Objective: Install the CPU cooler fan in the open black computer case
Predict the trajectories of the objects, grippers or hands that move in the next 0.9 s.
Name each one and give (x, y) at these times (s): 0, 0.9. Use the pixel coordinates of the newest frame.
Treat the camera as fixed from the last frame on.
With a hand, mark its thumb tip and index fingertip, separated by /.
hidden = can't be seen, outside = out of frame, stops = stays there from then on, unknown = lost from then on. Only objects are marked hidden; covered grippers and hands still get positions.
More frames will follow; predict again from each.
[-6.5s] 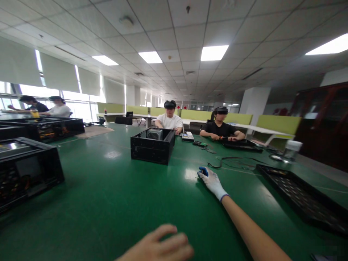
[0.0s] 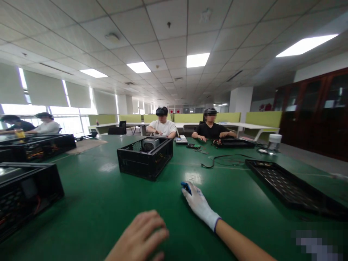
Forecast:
left hand: (161, 240)/(170, 227) outside
right hand: (183, 195)/(179, 191) (189, 186)/(190, 179)

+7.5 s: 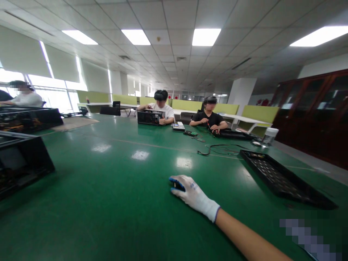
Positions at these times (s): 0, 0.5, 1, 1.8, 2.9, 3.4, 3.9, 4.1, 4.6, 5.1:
open black computer case: (151, 117) (151, 117) (151, 117) (133, 145) outside outside outside outside (91, 245) outside
round CPU cooler fan: hidden hidden hidden hidden outside (102, 215) hidden outside hidden hidden
right hand: (173, 193)/(171, 180) (175, 188)/(172, 178) (180, 182)/(177, 177) (182, 178)/(177, 173) (195, 205)/(191, 192) (194, 186)/(193, 170) (27, 243)/(5, 242) (69, 228)/(48, 223) (203, 220)/(191, 203) (38, 218)/(46, 202)

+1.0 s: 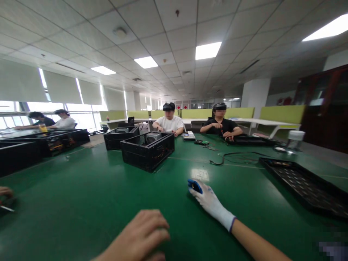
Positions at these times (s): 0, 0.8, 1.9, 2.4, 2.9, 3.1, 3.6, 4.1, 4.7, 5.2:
open black computer case: (148, 150) (146, 157) outside outside outside outside (116, 242) (50, 197) (55, 184) (55, 184)
open black computer case: (121, 137) (121, 137) (121, 137) (121, 137) (121, 137) (121, 137) (121, 137) (121, 137) (121, 137) (160, 151)
round CPU cooler fan: hidden hidden (103, 259) (124, 217) outside (28, 229) outside hidden hidden hidden
left hand: (157, 225)/(163, 212) (155, 164)/(147, 159) (116, 243)/(121, 242) (107, 251)/(140, 198) outside/(18, 183) outside/(64, 186) outside unknown
right hand: (192, 192)/(188, 187) (194, 189)/(189, 183) (208, 217)/(204, 203) (202, 195)/(202, 180) (72, 236)/(59, 234) (100, 226)/(86, 221) (212, 229)/(203, 213) (76, 219)/(81, 207) (210, 184)/(203, 178) (217, 202)/(210, 200)

